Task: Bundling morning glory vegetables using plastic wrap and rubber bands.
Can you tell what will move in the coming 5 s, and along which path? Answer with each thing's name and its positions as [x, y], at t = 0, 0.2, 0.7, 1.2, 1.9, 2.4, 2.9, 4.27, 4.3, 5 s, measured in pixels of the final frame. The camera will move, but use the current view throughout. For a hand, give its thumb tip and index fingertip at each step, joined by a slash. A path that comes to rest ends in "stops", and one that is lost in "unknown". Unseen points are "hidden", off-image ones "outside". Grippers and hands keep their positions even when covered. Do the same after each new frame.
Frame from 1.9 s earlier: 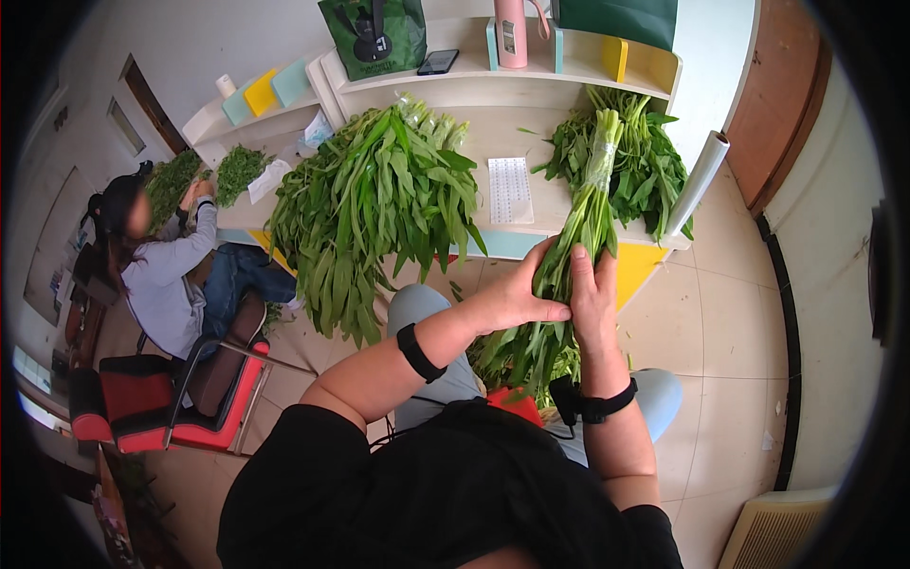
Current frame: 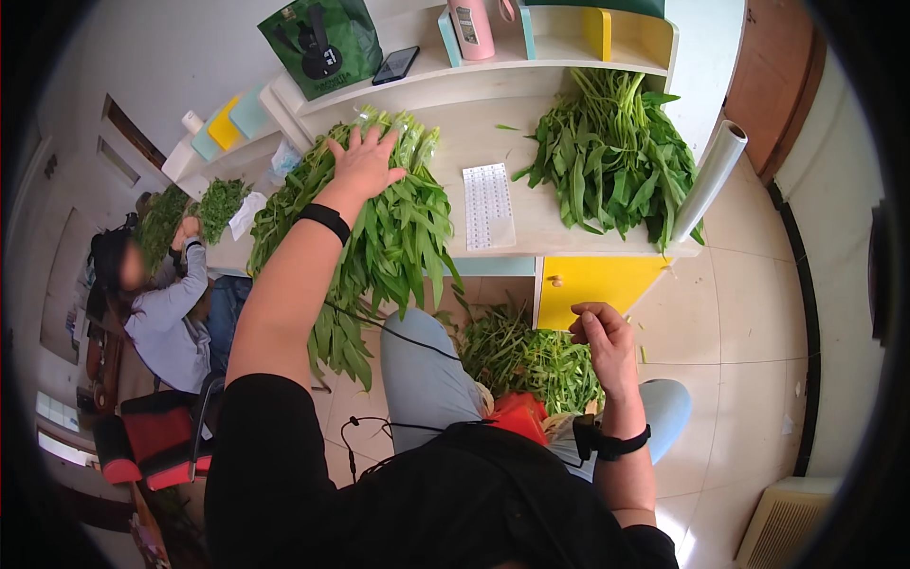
left hand: [400, 172]/[388, 146] [404, 186]/[395, 156] [421, 185]/[410, 151] [406, 201]/[392, 171] [529, 253]/[531, 227] [525, 262]/[507, 223] [568, 245]/[563, 222] [504, 217]/[502, 212] stops
right hand: [587, 313]/[575, 310] [584, 314]/[573, 313] [584, 327]/[573, 325] [573, 336]/[562, 329] [568, 334]/[557, 331] [561, 341]/[553, 337] [532, 373]/[516, 329] [519, 134]/[509, 129] [518, 135]/[509, 131] [561, 229]/[546, 220]

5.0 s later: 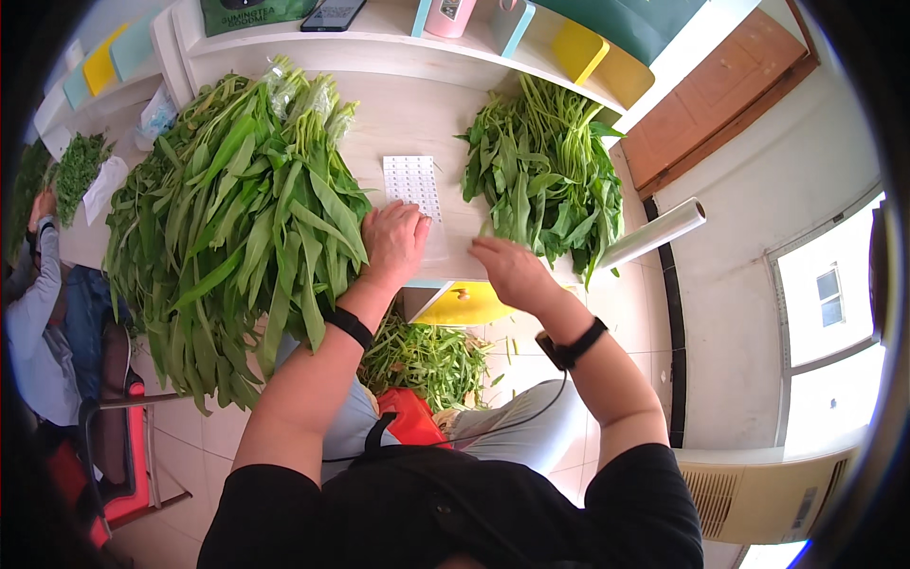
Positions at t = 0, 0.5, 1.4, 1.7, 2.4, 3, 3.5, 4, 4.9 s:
bunch of loose morning glory stalks: hidden hidden hidden hidden [516, 166] [507, 172] [501, 173] [493, 179] [536, 272]
left hand: [425, 223]/[418, 218] [417, 219]/[409, 211] [423, 220]/[417, 212] [422, 220]/[414, 215] [428, 228]/[420, 217] [432, 231]/[425, 218] [431, 231]/[423, 219] [432, 234]/[422, 220] [495, 232]/[481, 229]
right hand: [494, 254]/[478, 241] [441, 179]/[428, 161] [464, 176]/[459, 163] [496, 289]/[490, 261] [505, 113]/[527, 125] [510, 153]/[518, 139] [480, 126]/[512, 115] [482, 148]/[498, 131] [532, 233]/[537, 204]

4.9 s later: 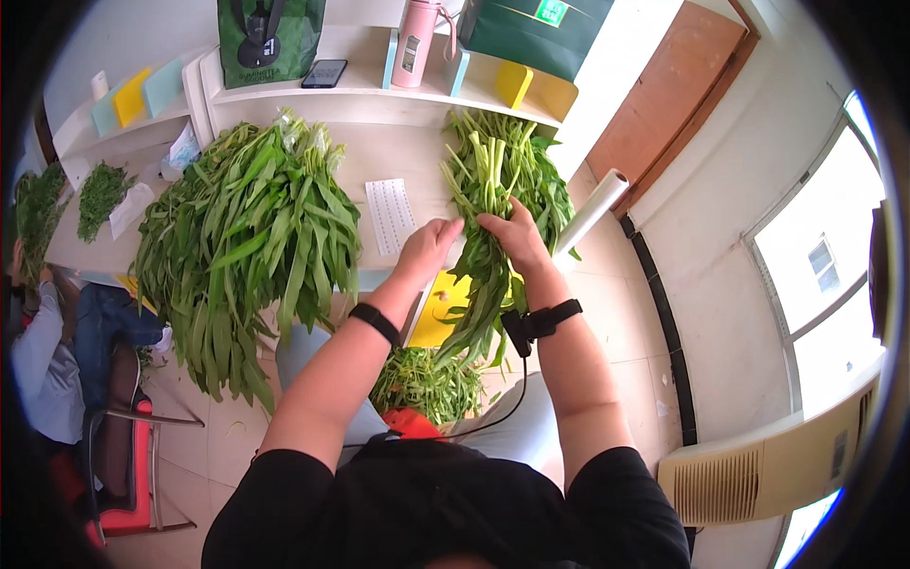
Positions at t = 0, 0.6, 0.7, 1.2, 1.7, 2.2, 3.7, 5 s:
bunch of loose morning glory stalks: [488, 242] [478, 340] [476, 340] [490, 338] [481, 319] [463, 316] [490, 329] [489, 333]
left hand: [457, 224]/[448, 228] [505, 292]/[509, 275] [502, 272]/[501, 259] [495, 270]/[504, 263] [477, 257]/[484, 249] [429, 239]/[433, 239] [483, 304]/[490, 302] [493, 308]/[494, 315]
right hand: [483, 216]/[487, 199] [465, 317]/[486, 274] [463, 312]/[480, 269] [494, 296]/[489, 267] [491, 286]/[486, 262] [501, 278]/[488, 274] [493, 282]/[491, 277] [493, 288]/[495, 280]

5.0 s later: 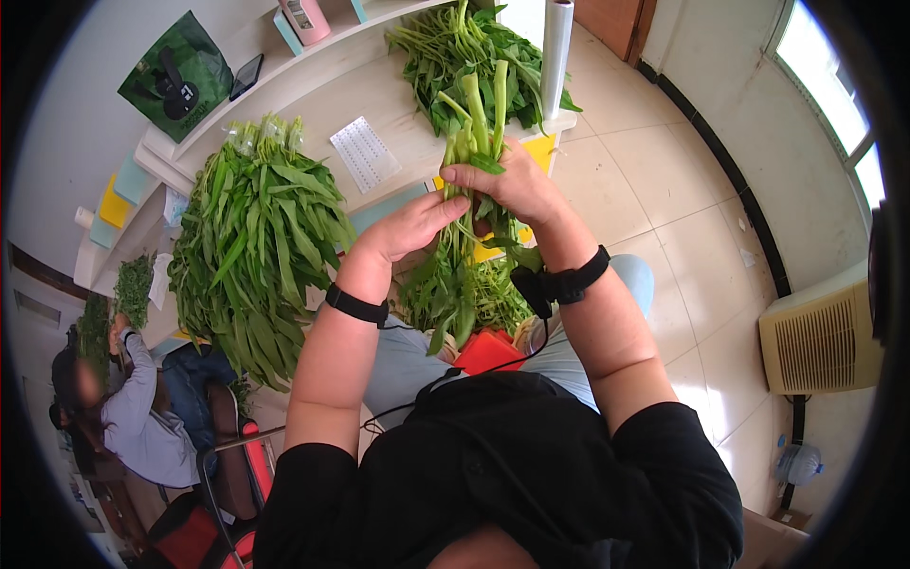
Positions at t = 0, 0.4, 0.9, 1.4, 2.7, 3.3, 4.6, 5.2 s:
bunch of loose morning glory stalks: [462, 228] [463, 213] [450, 209] [450, 213] [450, 224] [399, 217] [445, 223] [438, 223]
left hand: [467, 199]/[483, 206] [468, 196]/[469, 191] [439, 158]/[443, 153] [448, 155]/[457, 149] [443, 151]/[445, 152] [387, 141]/[390, 148] [441, 157]/[447, 161] [416, 150]/[421, 154]
right hand: [448, 178]/[453, 168] [441, 162]/[445, 152] [459, 141]/[459, 145] [452, 149]/[454, 143] [452, 186]/[443, 160] [485, 159]/[477, 160] [451, 190]/[437, 189] [464, 170]/[455, 168]

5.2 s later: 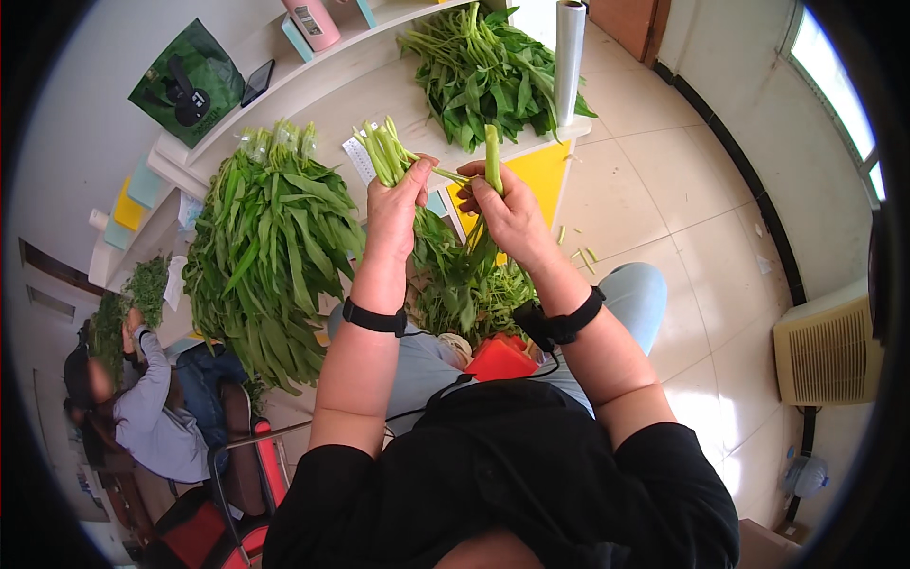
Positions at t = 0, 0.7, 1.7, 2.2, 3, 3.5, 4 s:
left hand: [425, 161]/[431, 164] [440, 174]/[455, 164] [471, 191]/[471, 170] [458, 185]/[460, 156] [460, 186]/[463, 171] [439, 166]/[449, 158] [452, 180]/[459, 169]
right hand: [474, 181]/[465, 178] [449, 188]/[452, 174] [472, 171]/[470, 162] [474, 162]/[473, 159] [457, 175]/[453, 177] [459, 162]/[462, 148] [457, 169]/[457, 160]

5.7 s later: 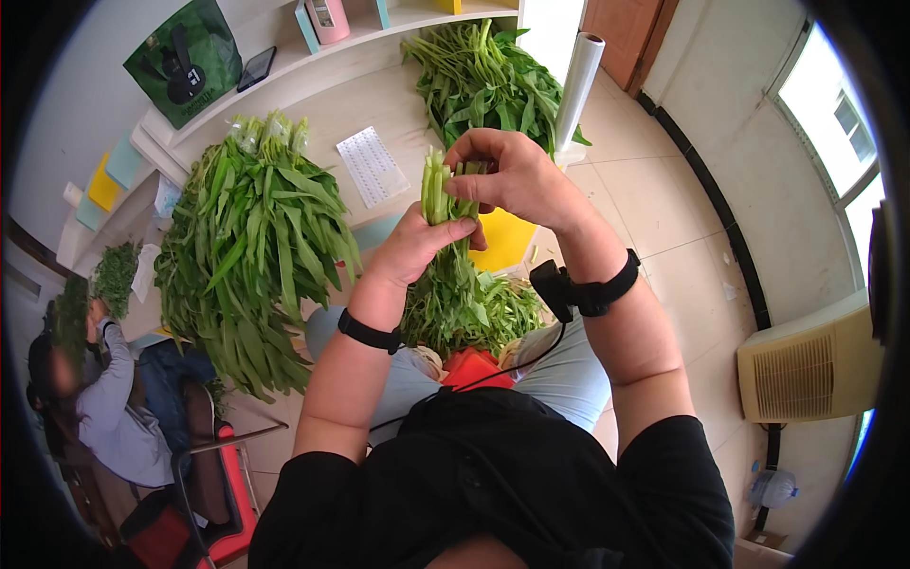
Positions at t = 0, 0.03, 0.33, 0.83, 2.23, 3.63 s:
right hand: [452, 188]/[455, 169] [452, 189]/[455, 170] [450, 181]/[456, 167] [439, 191]/[442, 122] [456, 180]/[461, 159] [413, 187]/[415, 187]

